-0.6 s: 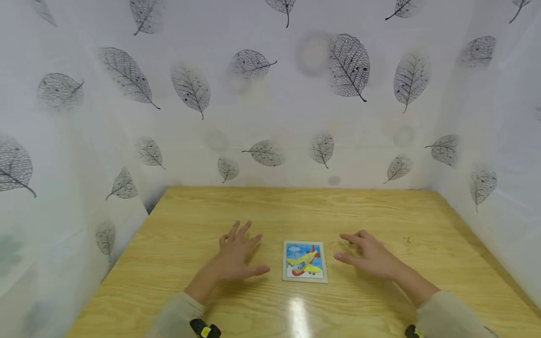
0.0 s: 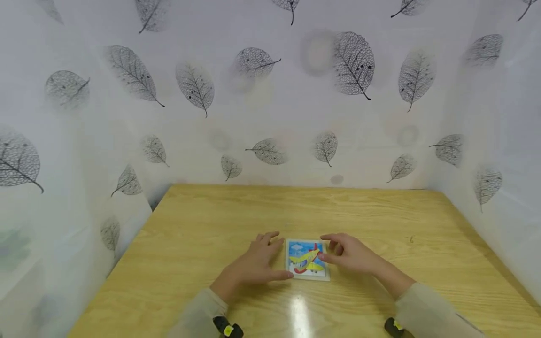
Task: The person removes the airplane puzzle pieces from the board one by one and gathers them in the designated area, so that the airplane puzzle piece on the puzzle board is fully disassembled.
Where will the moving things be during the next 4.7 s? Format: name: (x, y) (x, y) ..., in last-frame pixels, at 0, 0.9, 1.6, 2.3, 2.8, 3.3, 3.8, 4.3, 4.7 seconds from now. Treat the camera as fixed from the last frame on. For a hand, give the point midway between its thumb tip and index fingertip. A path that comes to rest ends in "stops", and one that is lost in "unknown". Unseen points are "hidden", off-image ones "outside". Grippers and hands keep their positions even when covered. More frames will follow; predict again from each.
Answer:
blue sky corner puzzle piece: (295, 247) (295, 247) (294, 249) (294, 248) (295, 247) (304, 247) (329, 242) stops
right hand: (320, 247) (297, 252) (294, 248) (293, 250) (296, 245) (308, 244) (331, 243) stops

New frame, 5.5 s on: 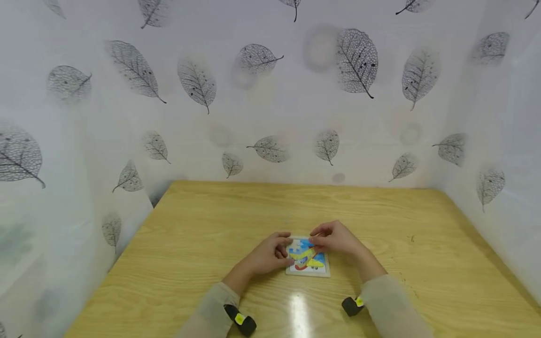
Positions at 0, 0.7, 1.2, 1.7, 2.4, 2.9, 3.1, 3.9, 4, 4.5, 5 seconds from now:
blue sky edge puzzle piece: (306, 243) (305, 243) (308, 242) (306, 243) (315, 237) (335, 236) (343, 237) (355, 242) stops
right hand: (310, 239) (298, 247) (302, 243) (306, 241) (319, 235) (337, 233) (345, 235) (357, 241) (356, 241) (344, 231) (326, 239)

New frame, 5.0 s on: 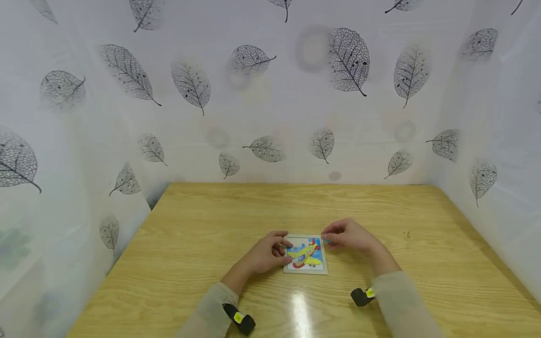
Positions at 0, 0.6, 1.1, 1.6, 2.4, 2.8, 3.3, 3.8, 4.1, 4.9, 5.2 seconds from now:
airplane tail corner puzzle piece: (315, 241) (315, 242) (316, 242) (319, 241) (338, 235) (347, 233) (362, 234) (372, 237) stops
right hand: (322, 237) (309, 248) (309, 248) (318, 240) (341, 234) (351, 232) (365, 232) (374, 236) (376, 238) (358, 226) (345, 228)

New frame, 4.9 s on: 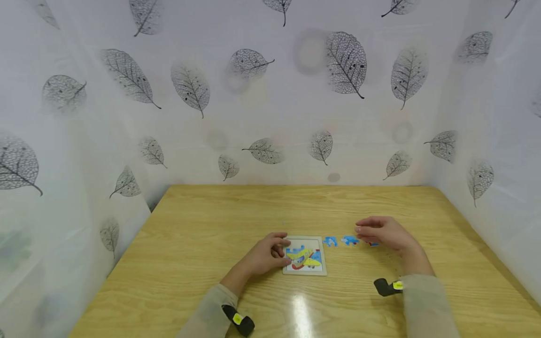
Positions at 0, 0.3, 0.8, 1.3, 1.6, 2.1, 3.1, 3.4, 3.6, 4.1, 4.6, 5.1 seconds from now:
yellow wingtip and sky puzzle piece: (292, 253) (292, 253) (292, 253) (292, 253) (292, 253) (293, 253) (316, 246) (326, 247) (333, 251) (332, 255) stops
right hand: (357, 227) (344, 229) (329, 235) (305, 244) (294, 252) (296, 250) (320, 243) (330, 244) (336, 247) (336, 250) (331, 249) (319, 247)

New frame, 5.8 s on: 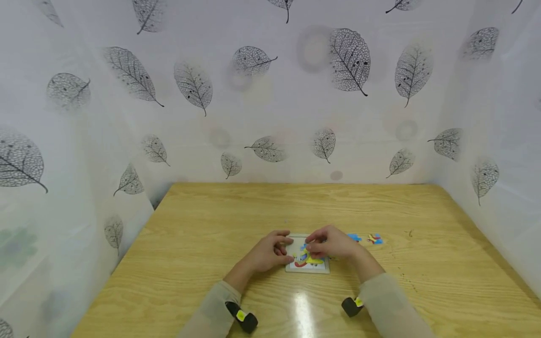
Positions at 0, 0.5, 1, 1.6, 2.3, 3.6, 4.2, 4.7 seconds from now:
yellow fuselage puzzle piece: (306, 251) (307, 250) (310, 249) (318, 246) (335, 238) (356, 249) stops
right hand: (306, 246) (305, 246) (309, 244) (320, 239) (339, 235) (360, 246) (361, 246) (342, 240)

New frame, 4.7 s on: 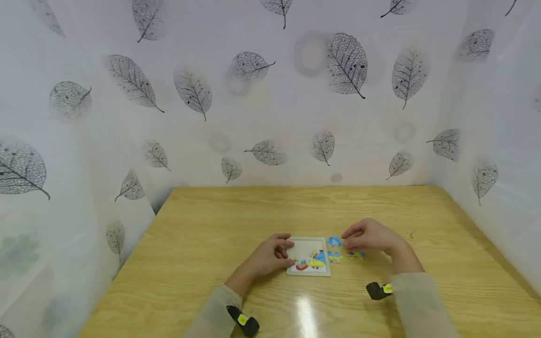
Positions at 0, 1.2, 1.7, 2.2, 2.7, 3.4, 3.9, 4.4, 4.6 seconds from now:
blue and yellow edge puzzle piece: (320, 255) (319, 255) (320, 255) (321, 255) (328, 254) (349, 245) (364, 244) (378, 250) (380, 253)
right hand: (342, 242) (322, 252) (323, 251) (324, 252) (330, 250) (351, 241) (369, 240) (381, 247) (382, 249)

